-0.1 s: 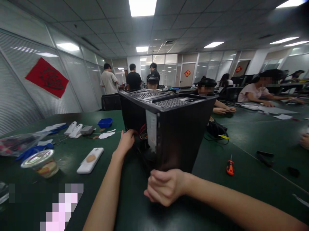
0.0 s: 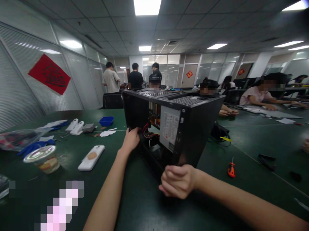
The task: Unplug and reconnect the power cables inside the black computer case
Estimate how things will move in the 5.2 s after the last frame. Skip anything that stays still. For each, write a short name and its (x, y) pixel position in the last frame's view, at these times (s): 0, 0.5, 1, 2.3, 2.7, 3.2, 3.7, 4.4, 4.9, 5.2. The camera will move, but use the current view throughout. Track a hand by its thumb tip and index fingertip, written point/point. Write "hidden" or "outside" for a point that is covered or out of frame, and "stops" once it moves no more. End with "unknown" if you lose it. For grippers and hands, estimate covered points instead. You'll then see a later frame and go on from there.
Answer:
black computer case: (169, 132) (171, 127) (172, 124) (171, 123) (170, 120) stops
multicolored power cable bundle with black connector: (149, 133) (149, 133) (149, 133) (169, 133) (178, 135) (245, 118) (218, 111) (239, 115) (229, 117) (237, 111)
left hand: (137, 134)/(142, 132) (158, 140)/(151, 138) (162, 149)/(155, 144) (159, 141)/(157, 140) (164, 140)/(157, 141) (186, 132)/(181, 128) (179, 129)/(176, 107) (181, 135)/(183, 114) (173, 136)/(179, 118) (175, 137)/(180, 120)
right hand: (161, 190)/(166, 182) (193, 164)/(191, 159) (189, 149)/(193, 148) (183, 147)/(187, 146) (183, 147)/(187, 147) (187, 122)/(177, 131) (187, 124)/(182, 128) (186, 123)/(186, 136) (178, 128)/(177, 136) (178, 131)/(175, 137)

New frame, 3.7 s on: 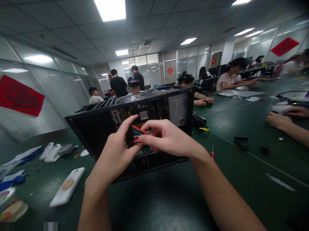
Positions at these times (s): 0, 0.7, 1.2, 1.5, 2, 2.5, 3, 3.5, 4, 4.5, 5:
multicolored power cable bundle with black connector: (139, 133) (120, 157) hidden hidden hidden hidden hidden hidden (119, 156) (134, 147) (148, 144)
left hand: (141, 142)/(137, 117) (139, 151)/(140, 126) (132, 153)/(137, 131) (136, 153)/(140, 132) (134, 159)/(140, 137) (147, 165)/(146, 137) (149, 155)/(148, 129) (143, 141)/(143, 124) (138, 135)/(138, 128) (136, 133)/(135, 126) (138, 138)/(139, 135)
right hand: (137, 140)/(141, 142) (138, 139)/(144, 151) (135, 144)/(139, 151) (136, 147)/(137, 152) (137, 158)/(136, 160) (142, 165)/(140, 163) (146, 156)/(143, 156) (143, 132)/(144, 132) (146, 119)/(152, 135) (148, 130)/(140, 119) (154, 135)/(154, 135)

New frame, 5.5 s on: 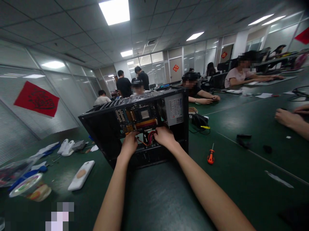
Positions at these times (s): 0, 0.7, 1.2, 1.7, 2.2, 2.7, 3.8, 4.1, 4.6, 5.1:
left hand: (134, 139)/(140, 133) (140, 137)/(141, 135) (145, 135)/(148, 132) (145, 135)/(147, 132) (144, 134)/(145, 134) (144, 134)/(145, 133) (145, 133)/(144, 133) (144, 133)/(143, 133) (147, 135)/(145, 137) (147, 135)/(146, 137)
right hand: (156, 134)/(157, 135) (155, 135)/(156, 135) (154, 135)/(155, 135) (153, 136)/(155, 136) (153, 136)/(155, 136) (153, 136)/(155, 136) (153, 137)/(154, 136) (152, 138)/(153, 137) (154, 132)/(152, 132) (154, 131)/(151, 130)

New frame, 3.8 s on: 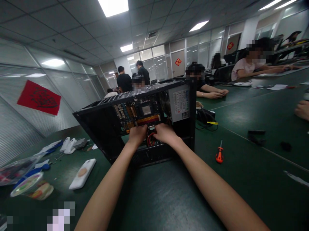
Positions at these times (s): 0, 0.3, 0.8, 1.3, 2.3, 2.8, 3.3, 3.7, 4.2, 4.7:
right hand: (155, 134)/(156, 133) (154, 135)/(155, 134) (156, 128)/(154, 129) (155, 128)/(153, 127) (156, 128)/(153, 127) (155, 128)/(153, 127) (155, 128)/(153, 126) (156, 128)/(153, 126) (157, 128)/(156, 128) (157, 128)/(156, 128)

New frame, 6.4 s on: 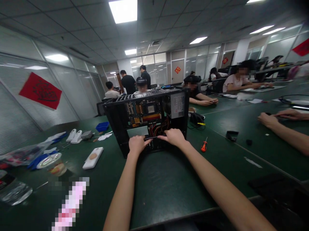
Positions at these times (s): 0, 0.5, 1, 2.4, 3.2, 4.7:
left hand: (152, 139)/(143, 140) (152, 139)/(143, 140) (152, 141)/(143, 142) (152, 141)/(143, 142) (151, 141)/(144, 142) (137, 126)/(138, 129)
right hand: (158, 136)/(167, 136) (158, 136)/(168, 136) (158, 138)/(168, 138) (160, 139)/(167, 138) (166, 139)/(171, 138) (142, 161)/(141, 155)

